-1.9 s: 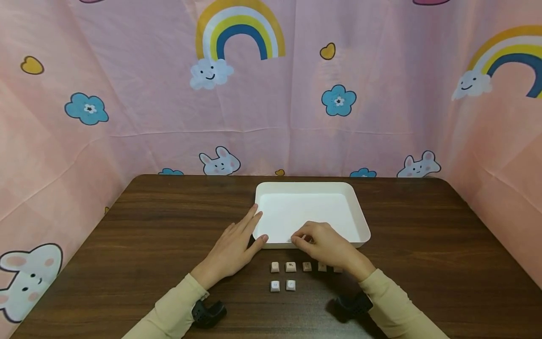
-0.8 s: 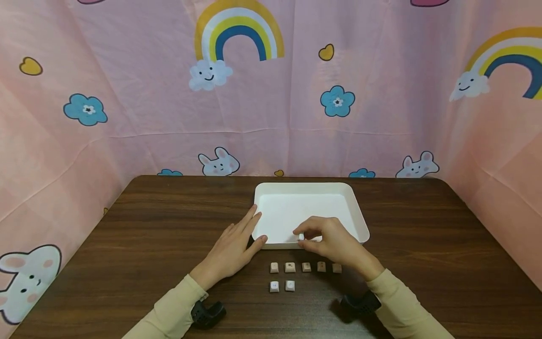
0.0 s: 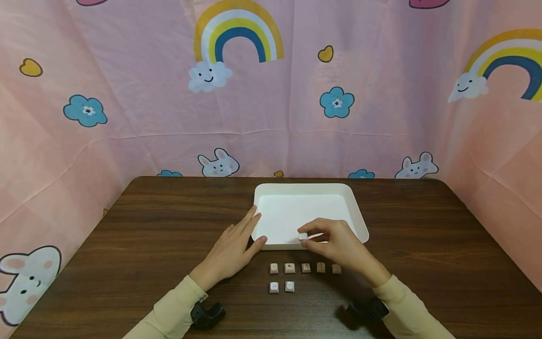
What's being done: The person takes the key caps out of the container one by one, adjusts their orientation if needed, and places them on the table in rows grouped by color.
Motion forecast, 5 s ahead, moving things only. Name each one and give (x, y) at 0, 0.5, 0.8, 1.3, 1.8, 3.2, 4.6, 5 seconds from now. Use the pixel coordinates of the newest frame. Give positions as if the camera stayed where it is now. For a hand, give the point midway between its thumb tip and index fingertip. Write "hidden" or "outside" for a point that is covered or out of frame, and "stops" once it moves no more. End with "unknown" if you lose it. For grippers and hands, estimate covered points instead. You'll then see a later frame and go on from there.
white keycap: (303, 235) (310, 241) (313, 242) (314, 258) (311, 272) (308, 286) stops
right hand: (291, 238) (299, 242) (303, 245) (304, 260) (301, 272) (296, 289) (306, 230) (302, 235)

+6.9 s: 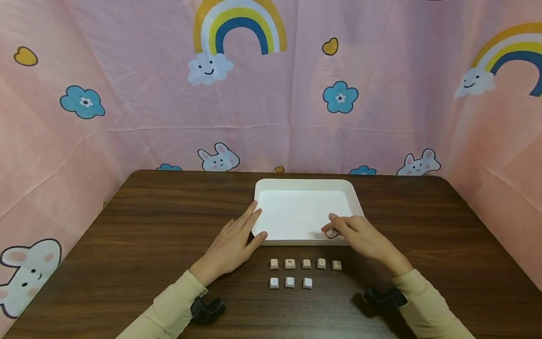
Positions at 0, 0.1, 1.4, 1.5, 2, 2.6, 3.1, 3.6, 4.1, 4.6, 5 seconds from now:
white keycap: (331, 233) (331, 232) (344, 214) (343, 214) (340, 226) (333, 240) (330, 260) (325, 279) (323, 283) stops
right hand: (318, 224) (318, 223) (329, 216) (328, 217) (326, 229) (322, 242) (319, 263) (313, 281) stops

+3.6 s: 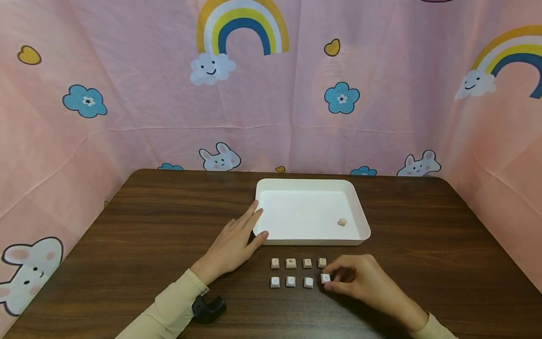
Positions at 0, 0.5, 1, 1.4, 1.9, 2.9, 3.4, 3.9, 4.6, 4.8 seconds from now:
right hand: (314, 281) (312, 286) (312, 288) (312, 284) (332, 238) (329, 218) (329, 220) (330, 225) stops

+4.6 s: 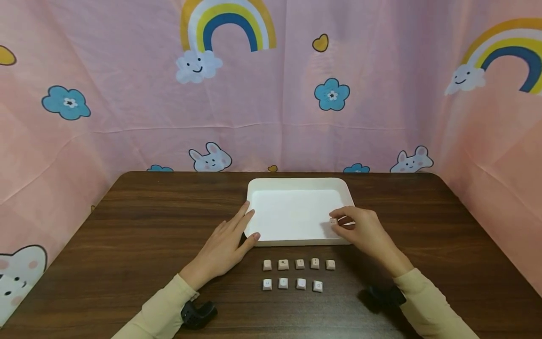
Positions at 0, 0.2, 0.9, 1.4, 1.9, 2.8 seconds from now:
beige keycap: (334, 221) (335, 224) (344, 247) (347, 263) stops
right hand: (323, 224) (325, 226) (335, 249) (338, 264) (338, 267) (344, 256)

